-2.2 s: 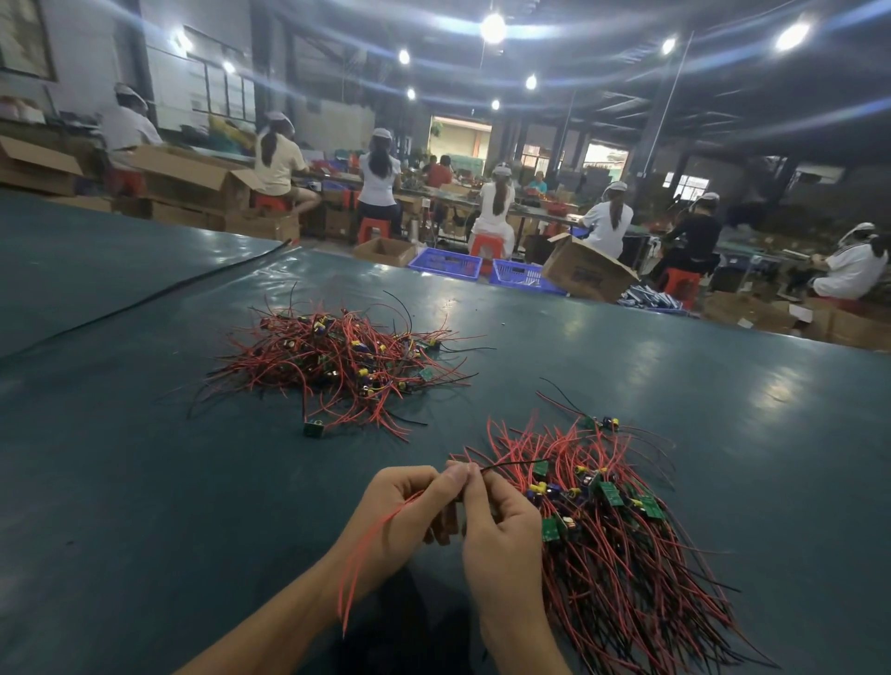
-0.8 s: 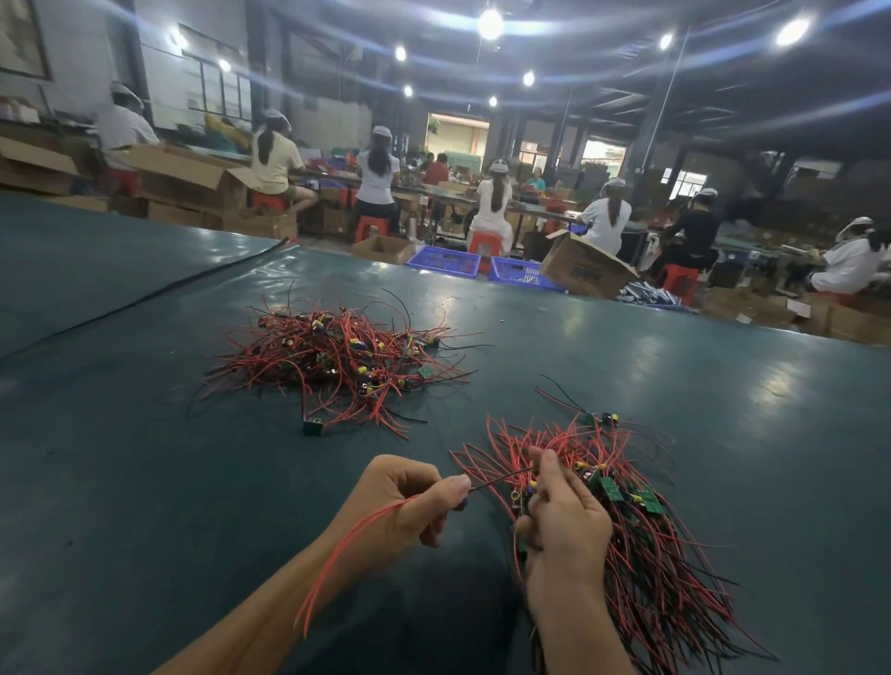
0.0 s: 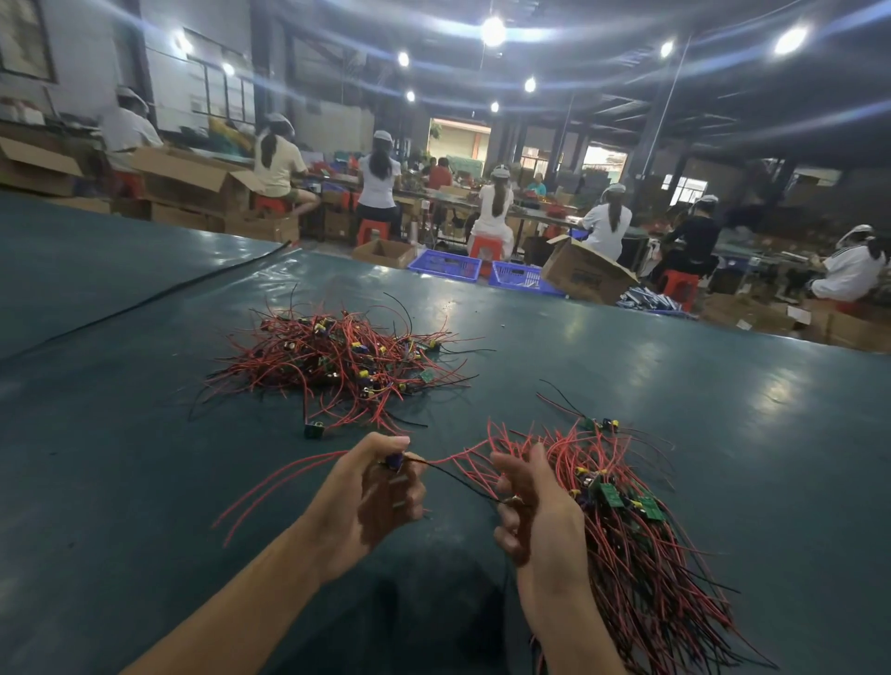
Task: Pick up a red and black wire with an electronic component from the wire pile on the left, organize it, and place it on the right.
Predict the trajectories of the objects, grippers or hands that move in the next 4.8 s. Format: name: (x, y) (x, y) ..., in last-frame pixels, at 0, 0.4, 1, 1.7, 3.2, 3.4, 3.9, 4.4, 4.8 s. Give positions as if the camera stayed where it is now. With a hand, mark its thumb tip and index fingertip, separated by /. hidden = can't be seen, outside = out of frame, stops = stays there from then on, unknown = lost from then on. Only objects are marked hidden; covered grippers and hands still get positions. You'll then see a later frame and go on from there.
red and black wire with circuit board: (395, 461) (364, 433) (450, 476) (445, 475) (514, 503) (510, 523) (501, 529) hidden hidden
red and black wire with circuit board: (313, 430) (313, 430) (313, 430) (313, 430) (313, 430) (312, 432) (309, 436) (454, 485) (457, 480)
left hand: (412, 442)/(402, 465) (374, 402)/(380, 425) (452, 457)/(457, 477) (467, 484)/(474, 471) (419, 496)/(444, 434) (357, 468)/(348, 409) (326, 435)/(328, 428) (453, 496)/(462, 482) (468, 482)/(441, 534)
right hand: (528, 446)/(487, 461) (503, 454)/(471, 472) (475, 462)/(461, 477) (520, 460)/(518, 468) (510, 474)/(497, 509) (490, 500)/(494, 489) (473, 489)/(472, 478) (464, 471)/(447, 505) (482, 468)/(460, 480)

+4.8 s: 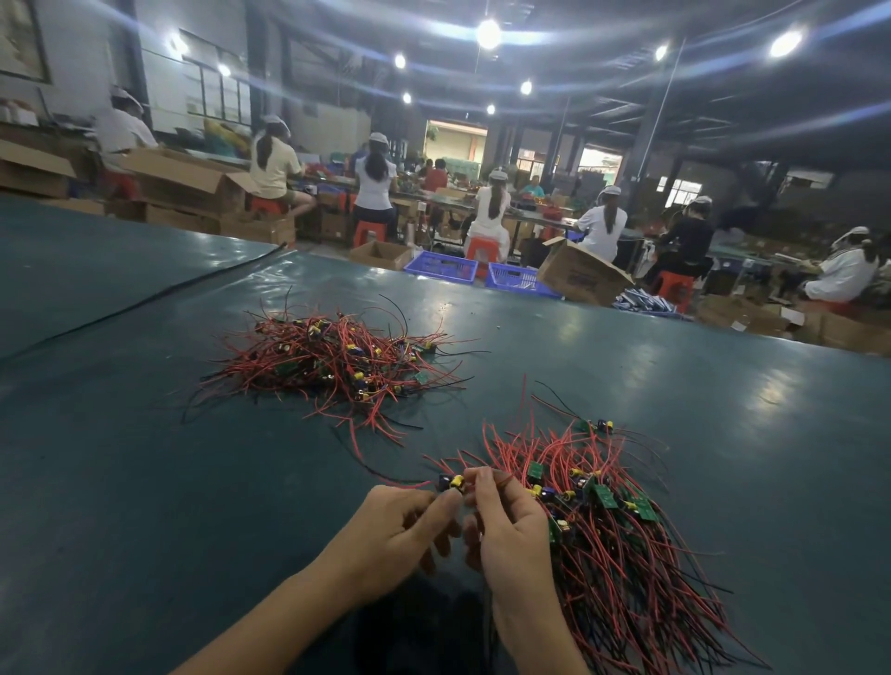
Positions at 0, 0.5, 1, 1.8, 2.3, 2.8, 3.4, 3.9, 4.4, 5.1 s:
red and black wire with circuit board: (451, 483) (441, 491) (435, 486) (437, 480) (408, 434) (386, 426) (459, 507) (472, 502) (447, 496) (468, 507)
left hand: (462, 485)/(435, 537) (472, 488)/(458, 513) (459, 479)/(446, 518) (457, 473)/(454, 512) (420, 431)/(429, 453) (391, 412)/(404, 442) (464, 483)/(454, 533) (483, 523)/(475, 492) (479, 492)/(464, 503) (476, 488)/(473, 533)
right hand: (476, 471)/(455, 482) (462, 474)/(434, 497) (517, 472)/(490, 475) (542, 464)/(515, 462) (545, 460)/(502, 462) (559, 458)/(492, 462) (455, 471)/(437, 498) (484, 468)/(458, 492) (463, 472)/(451, 487) (557, 465)/(551, 483)

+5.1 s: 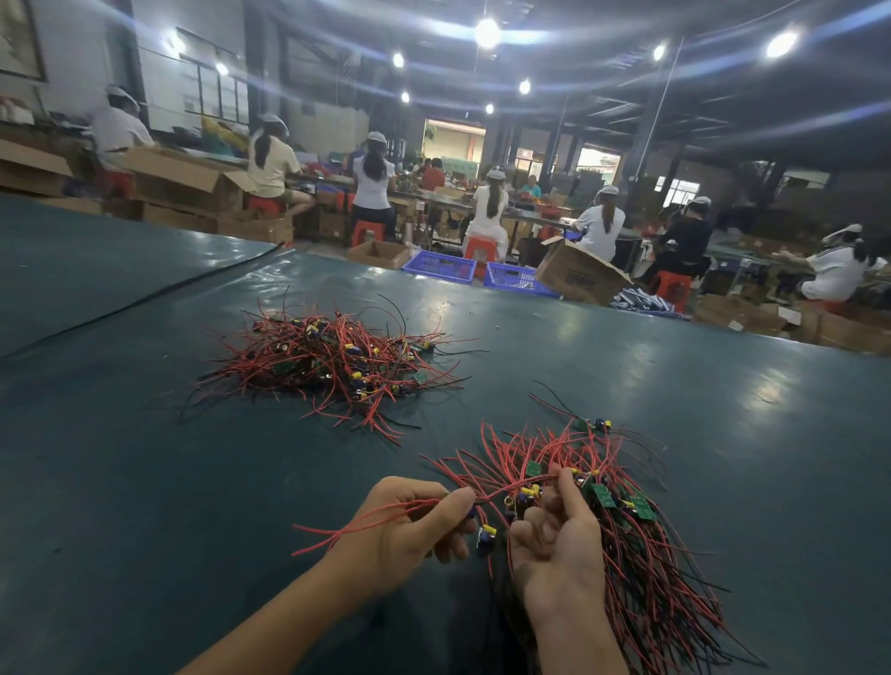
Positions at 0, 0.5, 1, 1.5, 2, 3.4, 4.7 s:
red and black wire with circuit board: (466, 508) (457, 491) (435, 465) (449, 477) (528, 491) hidden hidden
red and black wire with circuit board: hidden hidden hidden hidden hidden (369, 407) (408, 447)
left hand: (474, 488)/(472, 533) (470, 476)/(471, 523) (435, 445)/(456, 493) (437, 448)/(465, 499) (391, 445)/(396, 457) (379, 407)/(377, 428) (401, 438)/(417, 450)
right hand: (555, 464)/(549, 483) (514, 458)/(491, 463) (520, 453)/(495, 467) (461, 465)/(436, 476) (514, 470)/(524, 462) (483, 466)/(500, 451) (421, 491)/(406, 519)

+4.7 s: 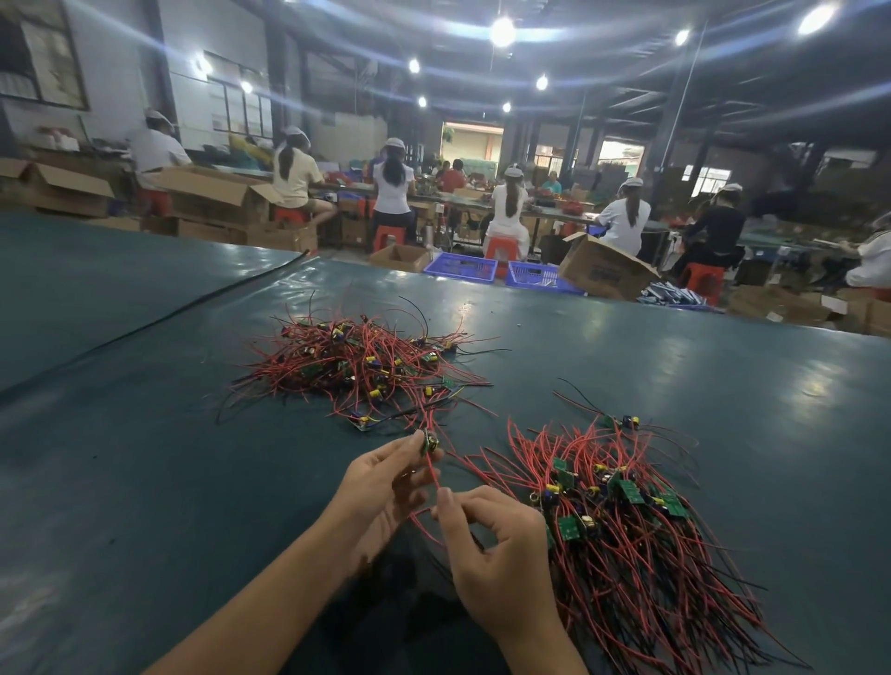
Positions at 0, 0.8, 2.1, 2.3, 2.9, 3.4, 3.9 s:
red and black wire with circuit board: (430, 443) (459, 472) (466, 473) (457, 466) (421, 441) (468, 500) (469, 514)
left hand: (424, 434)/(439, 446) (461, 471)/(472, 432) (469, 454)/(478, 495) (459, 448)/(473, 481) (421, 414)/(431, 466) (478, 468)/(492, 518) (492, 484)/(469, 531)
right hand: (444, 485)/(430, 513) (475, 463)/(453, 494) (554, 457)/(541, 458) (568, 459)/(549, 458) (550, 448)/(491, 459) (471, 479)/(467, 486) (475, 472)/(476, 489)

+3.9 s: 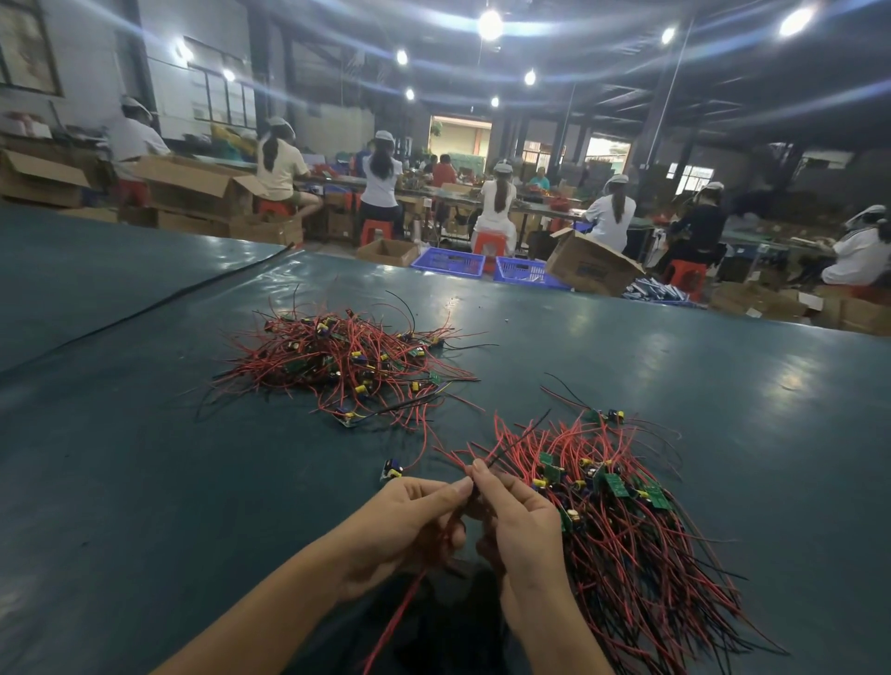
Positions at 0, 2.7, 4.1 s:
red and black wire with circuit board: (457, 509) (600, 468) hidden
red and black wire with circuit board: (393, 472) (391, 478) (453, 484)
left hand: (480, 479)/(456, 526) (410, 477)/(407, 453) (460, 506)/(460, 463)
right hand: (463, 467)/(463, 484) (572, 461)/(569, 448) (464, 460)/(452, 465)

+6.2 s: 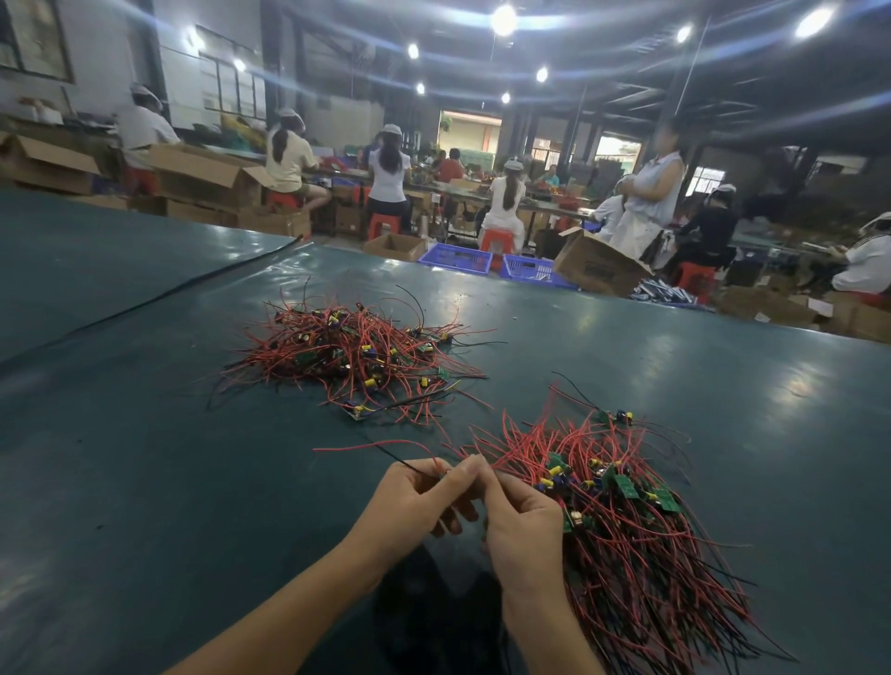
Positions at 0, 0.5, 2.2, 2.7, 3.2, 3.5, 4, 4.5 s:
red and black wire with circuit board: (462, 482) (474, 496) (418, 423) (473, 469) (467, 465) (462, 467) (473, 476) (460, 474)
left hand: (479, 458)/(484, 498) (490, 467)/(473, 530) (419, 413)/(431, 444) (453, 452)/(462, 495) (493, 449)/(471, 505) (470, 450)/(459, 500) (481, 463)/(468, 517) (473, 454)/(457, 512)
right hand: (472, 457)/(455, 464) (533, 450)/(510, 459) (616, 440)/(542, 435) (483, 451)/(458, 472) (469, 465)/(463, 469) (483, 456)/(469, 469) (483, 454)/(472, 463) (568, 438)/(556, 440)

